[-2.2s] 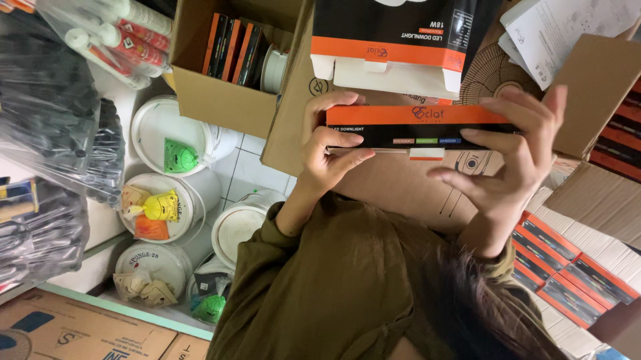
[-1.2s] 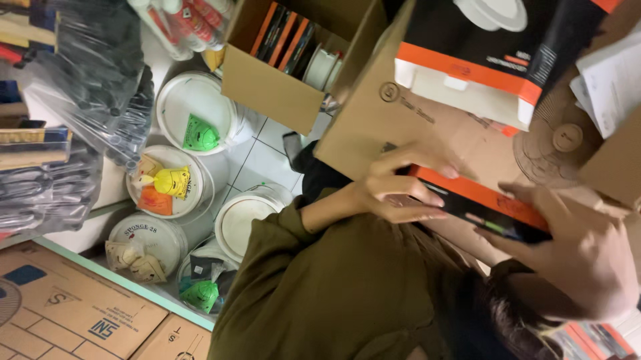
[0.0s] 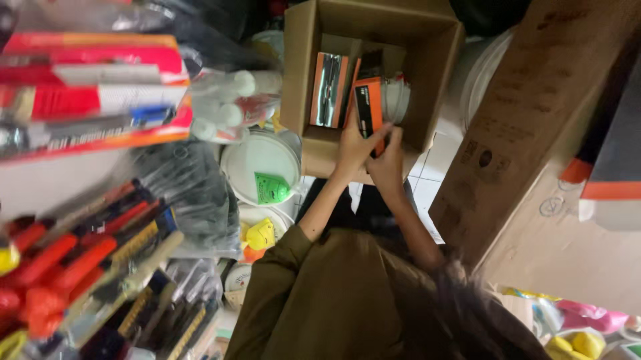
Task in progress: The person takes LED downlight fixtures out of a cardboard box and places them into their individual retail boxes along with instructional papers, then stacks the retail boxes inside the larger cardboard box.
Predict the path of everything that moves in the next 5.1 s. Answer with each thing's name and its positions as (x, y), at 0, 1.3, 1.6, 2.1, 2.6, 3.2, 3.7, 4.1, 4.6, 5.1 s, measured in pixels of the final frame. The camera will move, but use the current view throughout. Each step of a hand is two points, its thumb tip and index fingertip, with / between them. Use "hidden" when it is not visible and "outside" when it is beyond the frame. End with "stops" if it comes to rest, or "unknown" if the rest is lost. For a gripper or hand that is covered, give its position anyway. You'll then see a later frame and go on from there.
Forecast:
small orange and black retail box: (371, 112) (391, 88) (383, 91) (369, 92) (343, 105) (392, 166) (410, 189) (382, 190) (344, 166) (354, 128)
large round white LED downlight: (403, 100) (423, 80) (453, 65) (456, 61) (446, 150) (536, 221) (568, 241) (572, 320) stops
small round white LED downlight: (391, 100) (391, 100) (391, 100) (391, 100) (391, 100) (391, 100) (391, 100) (391, 100) (391, 100) (396, 113)
left hand: (387, 128)/(363, 96) (401, 93)/(384, 71) (394, 96)/(374, 69) (377, 96)/(354, 73) (350, 113)/(338, 91) (396, 176)/(379, 152) (410, 198)/(395, 177) (384, 197)/(365, 174) (356, 172)/(329, 143) (354, 145)/(343, 127)
right hand: (364, 150)/(382, 134) (423, 95)/(426, 94) (455, 79)/(454, 81) (473, 85)/(467, 84) (457, 194)/(468, 192) (592, 251)/(590, 250) (625, 261)/(612, 258) outside (414, 149)/(417, 136) (389, 108)/(391, 110)

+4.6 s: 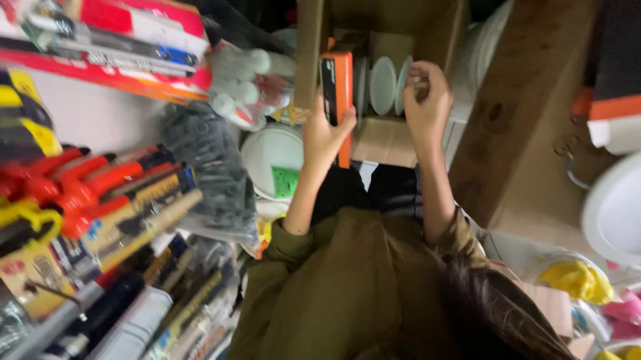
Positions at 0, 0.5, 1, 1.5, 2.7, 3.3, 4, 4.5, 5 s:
small orange and black retail box: (343, 102) (343, 19) (366, 30) (389, 42) (389, 33) (380, 30) (372, 32) (374, 38) (389, 62)
small round white LED downlight: (383, 85) (404, 78) (405, 83) (411, 81) (413, 76) (409, 77) (407, 82) (405, 90) (411, 87)
small round white LED downlight: (404, 85) (404, 85) (418, 79) (422, 72) (422, 68) (421, 67) (420, 72) (419, 71) (425, 67)
left hand: (354, 108)/(327, 79) (352, 82)/(342, 68) (379, 74)/(362, 53) (398, 76)/(380, 52) (397, 72)/(383, 44) (387, 50)/(364, 37) (371, 49)/(353, 42) (379, 61)/(357, 46) (398, 85)/(379, 69)
right hand: (411, 82)/(412, 67) (396, 72)/(399, 76) (406, 82)/(405, 89) (400, 79)/(421, 61) (390, 85)/(411, 70) (390, 100)/(401, 63) (393, 110)/(401, 78) (414, 92)/(409, 89) (419, 90)/(423, 76)

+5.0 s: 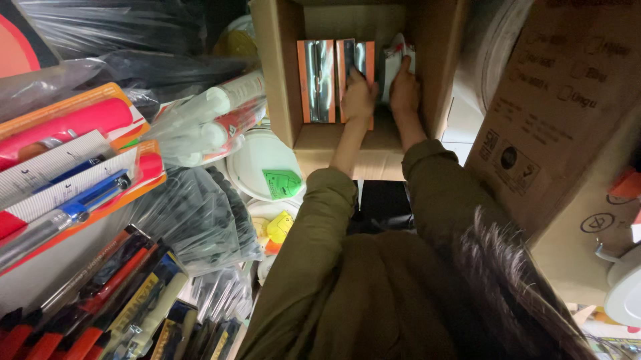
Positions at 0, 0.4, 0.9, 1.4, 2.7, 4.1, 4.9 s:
small orange and black retail box: (364, 80) (365, 74) (364, 80) (345, 108) stops
small round white LED downlight: (392, 72) (391, 71) (393, 78) (391, 94) (370, 74) (367, 106) (367, 106)
small round white LED downlight: (407, 60) (407, 59) (410, 66) (410, 66) (397, 77) (388, 86) (472, 183)
left hand: (377, 80)/(350, 64) (379, 78)/(352, 38) (370, 85)/(373, 44) (360, 60)/(357, 51) (373, 77)/(365, 56) (351, 95)/(350, 82) (628, 125)/(579, 59)
right hand: (402, 75)/(404, 56) (401, 74)/(406, 54) (390, 82)/(397, 83) (403, 94)/(410, 96) (369, 65)/(369, 84) (366, 93)/(383, 61) outside

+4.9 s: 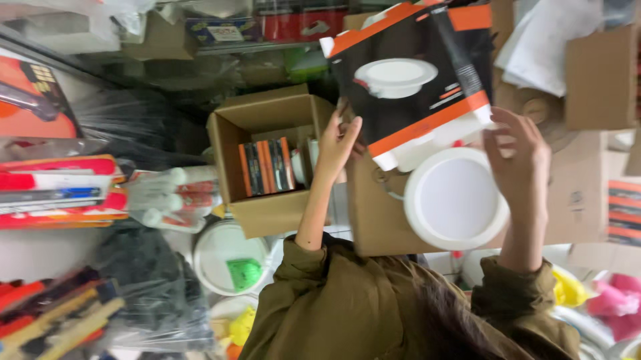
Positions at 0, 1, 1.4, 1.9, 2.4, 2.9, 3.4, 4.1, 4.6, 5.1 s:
large black and orange 18W downlight box: (409, 82) (390, 82) (369, 92) (360, 137) (401, 132) (425, 157) (414, 133) (419, 130) (422, 133) (416, 148)
left hand: (359, 119)/(350, 104) (330, 164)/(330, 142) (303, 192)/(279, 160) (308, 192)/(292, 178) (349, 202)/(270, 168) (372, 243)/(331, 229) (388, 223)/(357, 194) (392, 219)/(370, 178) (387, 223)/(374, 203) (394, 257)/(375, 236)
right hand: (486, 131)/(494, 110) (444, 117)/(481, 47) (415, 118)/(416, 80) (418, 140)/(417, 129) (447, 118)/(446, 68) (469, 157)/(504, 77) (471, 114)/(507, 117) (451, 123)/(466, 139) (459, 127)/(469, 135) (466, 149)/(487, 140)

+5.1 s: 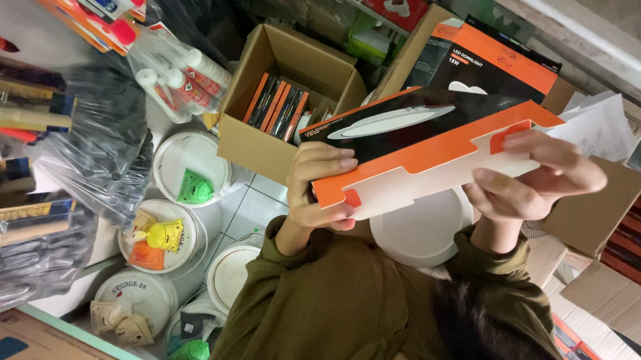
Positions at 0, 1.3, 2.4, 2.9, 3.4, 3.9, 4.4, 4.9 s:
large black and orange 18W downlight box: (421, 145) (421, 145) (407, 138) (409, 136) (409, 136) (427, 131) (358, 156) (350, 152)
left hand: (353, 229)/(347, 199) (347, 167)/(315, 159) (347, 152)/(313, 128) (342, 155)/(311, 132) (340, 158)/(302, 131) (376, 183)/(324, 115) (297, 170)/(277, 149) (316, 178)/(296, 170)
right hand: (462, 169)/(486, 168) (474, 145)/(499, 108) (449, 138)/(481, 121) (457, 141)/(487, 123) (450, 165)/(489, 107) (479, 157)/(521, 122) (449, 149)/(432, 121) (444, 143)/(440, 128)

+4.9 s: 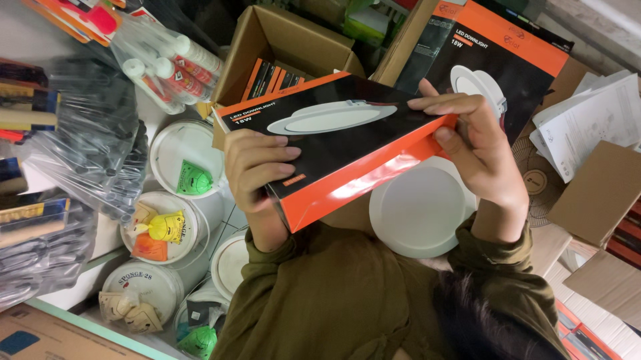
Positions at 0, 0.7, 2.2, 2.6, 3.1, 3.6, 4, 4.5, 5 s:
large black and orange 18W downlight box: (340, 142) (359, 146) (401, 64) (325, 78) (420, 121) (420, 142) (418, 148) (407, 161) (395, 157)
left hand: (305, 172)/(284, 164) (285, 186)/(272, 151) (277, 129)/(192, 117) (290, 113)/(246, 82) (339, 143)/(320, 112) (344, 172)/(342, 137) (332, 199)/(346, 150) (356, 189)/(356, 147) (352, 180)/(349, 140)
right hand: (440, 129)/(435, 113) (433, 170)/(446, 121) (440, 126)/(481, 76) (427, 151)/(469, 57) (473, 151)/(486, 139) (484, 133)/(492, 123) (476, 130)/(482, 116) (435, 155)/(439, 104) (434, 152)/(428, 117)

